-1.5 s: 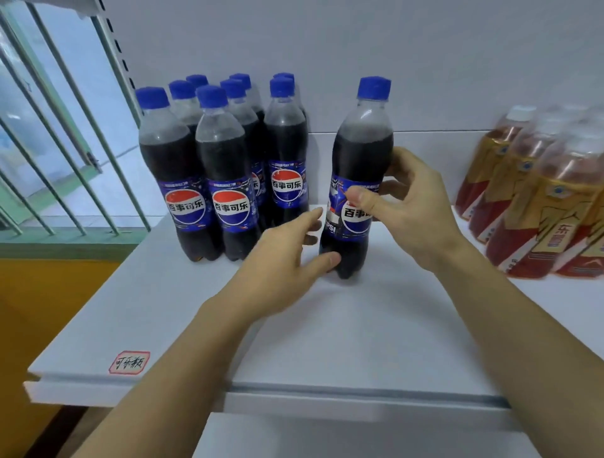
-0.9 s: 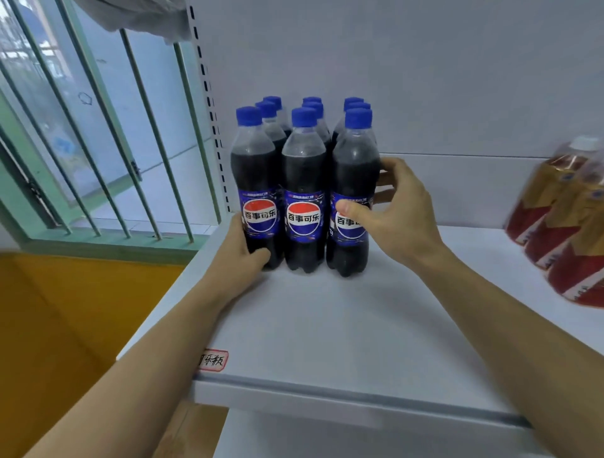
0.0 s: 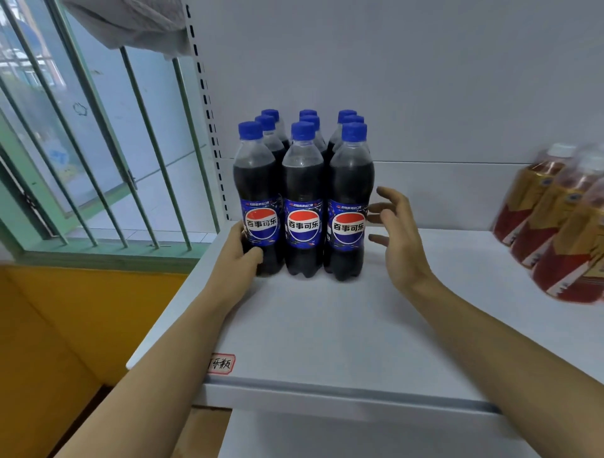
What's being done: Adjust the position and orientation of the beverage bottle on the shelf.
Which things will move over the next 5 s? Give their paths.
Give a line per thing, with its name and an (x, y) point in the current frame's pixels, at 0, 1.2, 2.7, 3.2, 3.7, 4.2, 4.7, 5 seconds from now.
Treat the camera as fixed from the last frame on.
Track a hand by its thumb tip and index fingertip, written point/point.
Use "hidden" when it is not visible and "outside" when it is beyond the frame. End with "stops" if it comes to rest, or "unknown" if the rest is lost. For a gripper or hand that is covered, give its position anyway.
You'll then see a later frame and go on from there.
group of Pepsi bottles: (288, 196) (303, 197) (301, 197) (302, 197) (302, 196) (292, 195) stops
left hand: (255, 255)/(257, 224) (250, 192)/(271, 202) (244, 198)/(269, 207) (247, 195)/(273, 205) (246, 195)/(275, 205) (249, 272)/(257, 275) (437, 260)/(439, 249) (513, 218)/(525, 226)
right hand: (382, 210)/(375, 189) (364, 194)/(339, 207) (367, 195)/(337, 203) (364, 194)/(336, 204) (376, 191)/(335, 199) (381, 265)/(385, 236) (486, 227)/(474, 190) outside

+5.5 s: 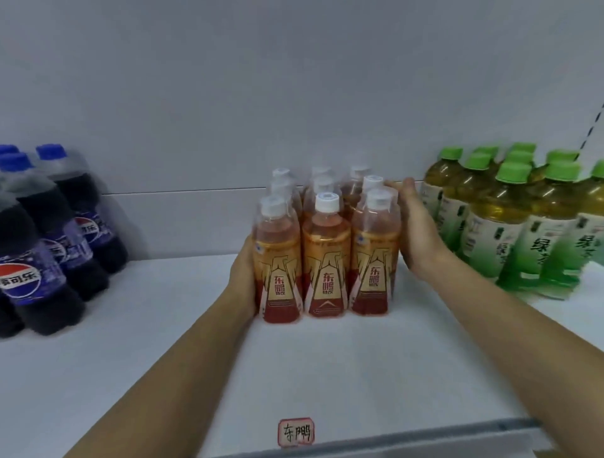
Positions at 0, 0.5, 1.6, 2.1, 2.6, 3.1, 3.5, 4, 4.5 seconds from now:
group of orange energy drink bottles: (326, 247) (326, 248) (298, 251) (296, 252) (296, 250) (296, 249) (298, 250) (293, 248) (293, 248)
left hand: (264, 229)/(288, 238) (258, 231)/(286, 234) (223, 232)/(259, 235) (226, 230)/(254, 232) (225, 233)/(256, 236) (184, 227)/(230, 228) (280, 303)/(256, 251) (277, 298)/(249, 253) (281, 305)/(259, 261)
right hand: (405, 178)/(369, 188) (393, 207)/(353, 213) (345, 212)/(330, 228) (353, 216)/(326, 222) (347, 220)/(322, 228) (377, 203)/(344, 205) (324, 300)/(337, 256) (322, 303)/(333, 254) (305, 292)/(334, 242)

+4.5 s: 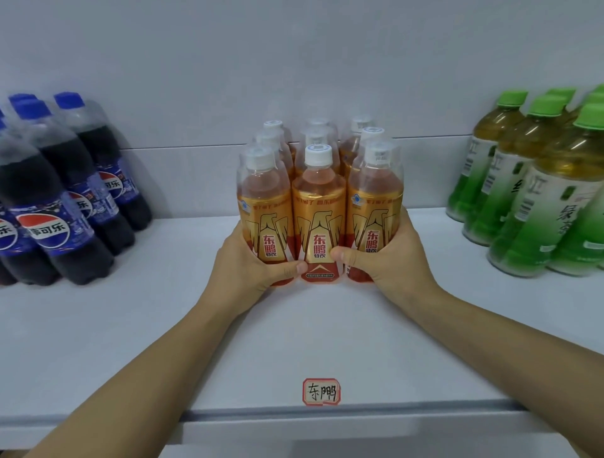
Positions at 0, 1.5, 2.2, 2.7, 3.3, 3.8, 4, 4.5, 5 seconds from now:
green tea bottle: (585, 222) (585, 222) (585, 222) (585, 222) (585, 222) (573, 196) (574, 195) (562, 196) (559, 196)
left hand: (307, 266)/(283, 221) (242, 180)/(284, 188) (196, 229)/(232, 238) (457, 228)/(467, 219) (488, 184)/(476, 184) (483, 188)/(535, 195) (480, 187)/(531, 193) stops
right hand: (332, 254)/(366, 203) (387, 168)/(347, 178) (416, 203)/(413, 178) (578, 269)/(541, 228) outside outside/(597, 183) outside (597, 180)/(601, 193) (600, 175)/(599, 186)

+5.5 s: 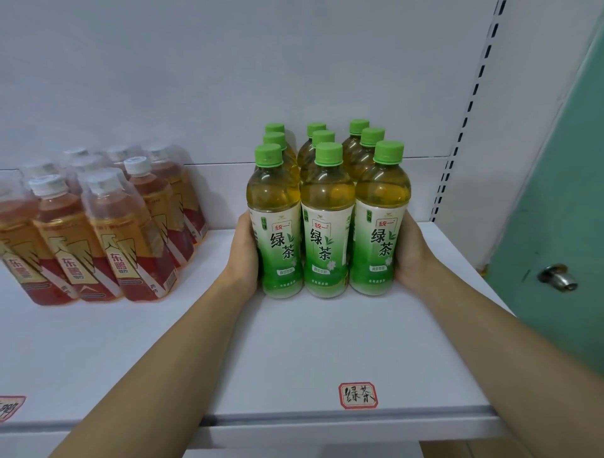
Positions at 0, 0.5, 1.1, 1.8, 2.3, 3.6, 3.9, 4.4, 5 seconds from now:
left hand: (254, 209)/(291, 214) (255, 211)/(292, 215) (256, 210)/(293, 220) (255, 212)/(290, 220) (256, 211)/(292, 219) (234, 201)/(282, 197) (282, 237)/(268, 215) (302, 273)/(275, 224) (300, 274)/(277, 224)
right hand: (388, 195)/(351, 204) (380, 200)/(351, 210) (380, 201)/(351, 212) (375, 205)/(354, 216) (376, 204)/(356, 216) (434, 178)/(407, 171) (304, 152)/(320, 137) (298, 169)/(304, 162) (389, 200)/(421, 164)

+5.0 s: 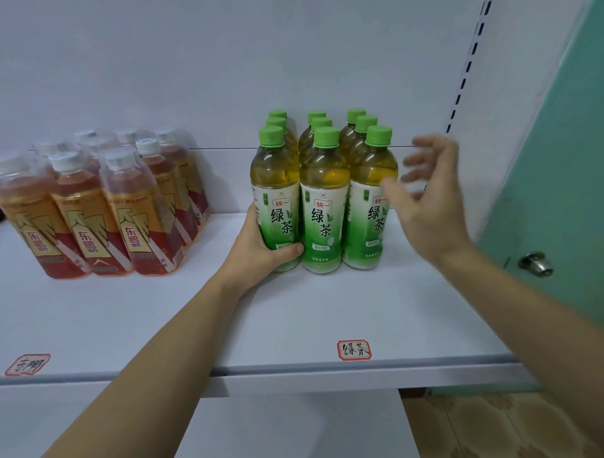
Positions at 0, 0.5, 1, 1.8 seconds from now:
right hand: (383, 179)/(412, 147) (349, 252)/(364, 222) (325, 260)/(374, 194) (323, 253)/(377, 195)

